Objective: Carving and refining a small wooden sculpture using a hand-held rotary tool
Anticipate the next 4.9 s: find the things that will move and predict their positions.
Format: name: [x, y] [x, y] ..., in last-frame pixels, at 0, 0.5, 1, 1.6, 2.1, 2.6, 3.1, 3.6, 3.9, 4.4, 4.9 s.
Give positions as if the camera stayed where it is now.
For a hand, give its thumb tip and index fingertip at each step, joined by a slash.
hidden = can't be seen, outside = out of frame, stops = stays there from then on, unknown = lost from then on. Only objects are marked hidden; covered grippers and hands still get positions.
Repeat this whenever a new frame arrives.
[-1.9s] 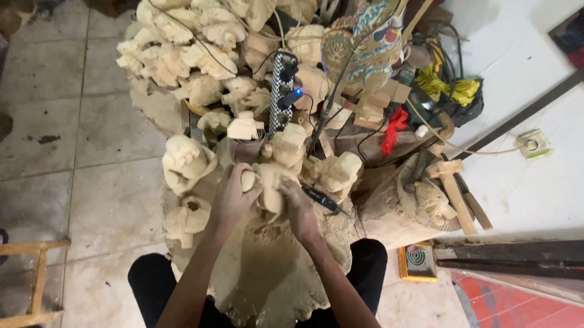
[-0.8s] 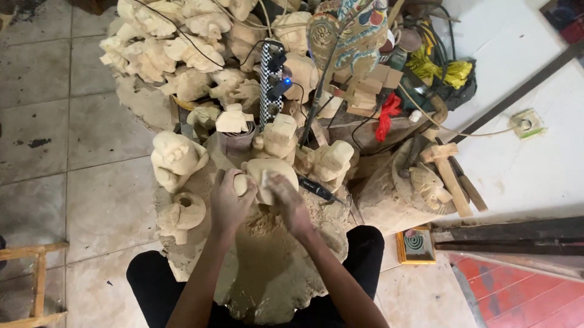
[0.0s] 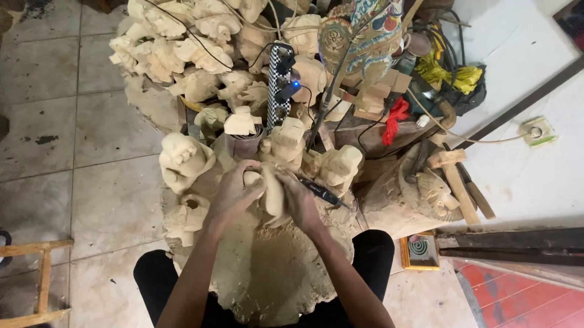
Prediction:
rounded pale wooden figurine: [269, 190] [275, 191] [284, 193] [280, 194] [281, 193] [281, 196] [277, 199] [279, 193] [276, 193] [275, 196] [269, 187]
small piece of sandpaper: [278, 172] hidden hidden hidden hidden hidden hidden [294, 179] [290, 175] stops
left hand: [265, 183]/[262, 167] [262, 167]/[260, 166] [281, 168]/[279, 164] [274, 166]/[270, 164] [274, 168]/[270, 165] [276, 168]/[273, 167] [281, 169]/[274, 169] [280, 174]/[274, 167] [275, 175]/[268, 170] [267, 174]/[266, 165] [289, 211]/[253, 163]
right hand: [283, 187]/[273, 177] [289, 181]/[278, 171] [299, 186]/[291, 174] [295, 186]/[286, 174] [300, 184]/[291, 172] [295, 186]/[287, 174] [293, 192]/[283, 181] [294, 191]/[294, 175] [294, 190]/[289, 177] [272, 207]/[287, 174] [293, 182]/[285, 174]

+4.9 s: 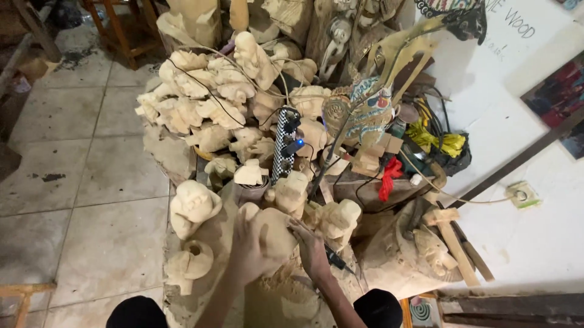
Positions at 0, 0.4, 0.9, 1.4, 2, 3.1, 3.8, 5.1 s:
left hand: [289, 260]/[258, 212] [287, 259]/[263, 213] [289, 260]/[260, 216] [278, 266]/[259, 205] [281, 258]/[262, 208] [283, 259]/[266, 209] [282, 259]/[265, 212] [280, 266]/[257, 211]
right hand: [295, 232]/[287, 224] [293, 235]/[288, 227] [280, 237]/[272, 241] [277, 245]/[266, 243] [284, 231]/[278, 232] [289, 252]/[281, 227] [287, 240]/[280, 233] [293, 229]/[288, 224]

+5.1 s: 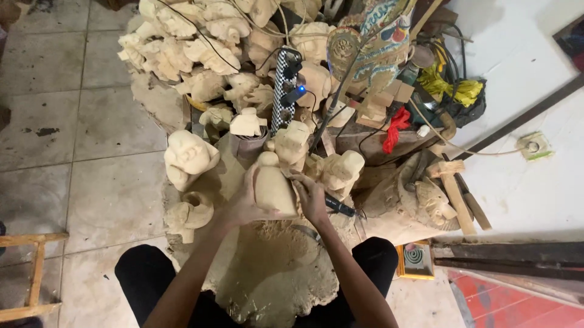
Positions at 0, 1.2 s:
rounded pale wooden figurine: [273, 188] [267, 177]
small piece of sandpaper: [288, 175] [262, 180]
left hand: [281, 219]/[257, 164] [264, 214]/[259, 159]
right hand: [295, 183]/[289, 178] [270, 185]/[264, 177]

